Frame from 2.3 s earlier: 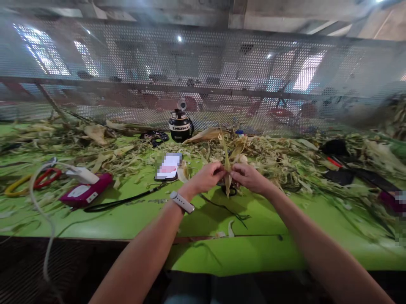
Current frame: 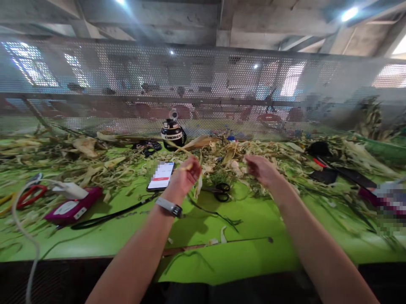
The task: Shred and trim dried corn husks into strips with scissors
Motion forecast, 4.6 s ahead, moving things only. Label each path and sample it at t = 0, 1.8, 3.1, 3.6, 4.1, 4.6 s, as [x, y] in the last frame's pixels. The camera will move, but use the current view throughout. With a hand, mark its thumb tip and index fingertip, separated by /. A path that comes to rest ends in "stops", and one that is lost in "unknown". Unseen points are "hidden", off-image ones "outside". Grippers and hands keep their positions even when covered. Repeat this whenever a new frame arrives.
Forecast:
pale dried corn husk: [195, 169] hidden [224, 175] [222, 177] stops

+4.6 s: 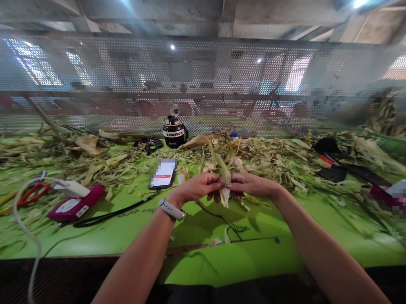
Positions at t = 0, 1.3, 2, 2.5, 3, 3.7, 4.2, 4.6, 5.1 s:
pale dried corn husk: [225, 177] [227, 176] [221, 172] [217, 169] [224, 178] [221, 174] [226, 180] stops
left hand: [229, 187]/[221, 193] [229, 185]/[225, 191] [219, 181]/[220, 187] [215, 181]/[217, 181] [225, 183]/[225, 187] [219, 183]/[219, 187] [227, 187]/[225, 191] stops
right hand: [225, 187]/[224, 192] [229, 186]/[222, 188] [226, 181]/[226, 183] [221, 179]/[223, 178] [224, 186]/[227, 189] [225, 184]/[228, 186] [228, 189]/[229, 192] [227, 189]/[226, 192] [230, 190]/[230, 194]

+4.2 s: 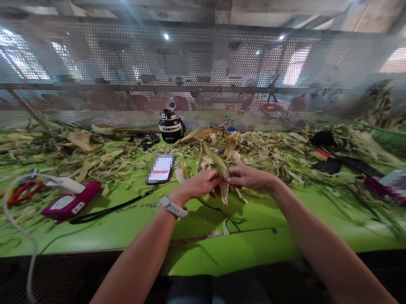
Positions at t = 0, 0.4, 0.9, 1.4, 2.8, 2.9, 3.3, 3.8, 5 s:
pale dried corn husk: [224, 174] [225, 174] [226, 174] [226, 177] [221, 163] [222, 163] [220, 160] [220, 155] [230, 154]
left hand: [226, 181]/[223, 185] [225, 182]/[225, 184] [227, 181]/[226, 186] [226, 187]/[226, 189] [220, 170]/[218, 174] [222, 167]/[221, 171] [222, 162]/[221, 166] [216, 159]/[215, 165] [227, 166]/[226, 170]
right hand: [226, 182]/[227, 186] [226, 182]/[224, 185] [229, 184]/[228, 187] [228, 186]/[228, 189] [221, 168]/[228, 175] [221, 167]/[229, 174] [224, 165]/[230, 171] [228, 162]/[233, 169] [230, 153]/[230, 155]

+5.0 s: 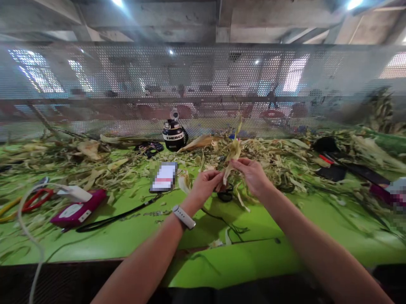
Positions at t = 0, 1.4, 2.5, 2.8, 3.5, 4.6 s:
pale dried corn husk: [231, 162] [230, 162] [211, 161] [214, 162] [217, 161] [220, 165]
left hand: [228, 174]/[227, 179] [230, 181]/[227, 180] [215, 168]/[215, 167] [219, 170]/[217, 170] [223, 172]/[220, 173] [219, 174]/[220, 171]
right hand: [231, 161]/[231, 163] [228, 163]/[228, 165] [245, 193]/[251, 196] [244, 193]/[248, 197] [231, 173]/[233, 177] [231, 165]/[235, 165]

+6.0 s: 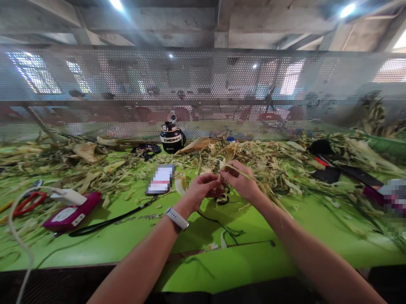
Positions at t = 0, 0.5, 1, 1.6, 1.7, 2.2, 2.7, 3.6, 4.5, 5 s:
pale dried corn husk: [223, 169] [209, 161] [215, 165] [209, 162] [216, 167] [222, 174] [222, 172] [228, 167] [223, 173] [216, 174]
left hand: [224, 183]/[221, 181] [209, 171]/[211, 168] [215, 177]/[214, 175] [210, 174]/[210, 172] [215, 178]/[214, 176] [219, 181]/[220, 180] [223, 182]/[222, 181] [225, 184]/[223, 182] [215, 179]/[217, 178] [209, 176]/[211, 174]
right hand: [221, 172]/[223, 173] [244, 174]/[253, 176] [246, 183]/[249, 185] [242, 152]/[242, 157] [234, 157]/[236, 164] [223, 170]/[227, 172] [223, 171]/[226, 173] [223, 168]/[231, 176] [241, 158]/[239, 151] [226, 173]/[226, 182]

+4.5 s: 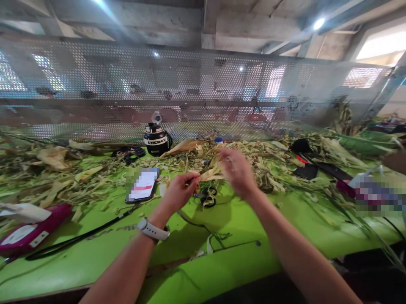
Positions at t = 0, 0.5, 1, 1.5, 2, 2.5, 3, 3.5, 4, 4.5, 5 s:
pale dried corn husk: [209, 174] [202, 175] [199, 175] [192, 163] [190, 163] [186, 161] [194, 159] [181, 155] [179, 155] [182, 151] [183, 146]
left hand: [201, 181]/[203, 179] [194, 179]/[196, 176] [180, 172]/[182, 170] [172, 163]/[171, 161] [206, 174]/[210, 175] [199, 171]/[200, 172] [202, 173]/[202, 172] [178, 165]/[178, 162] [178, 163]/[177, 160] [182, 160]/[181, 159] [185, 154]/[186, 153]
right hand: [226, 158]/[224, 151] [212, 175]/[213, 183] [220, 180]/[230, 189] [214, 172]/[216, 176] [201, 176]/[209, 181] [198, 179]/[203, 185] [198, 178]/[204, 183] [191, 199]/[195, 209] [227, 150]/[231, 155] [204, 171]/[207, 167] [229, 133]/[231, 136]

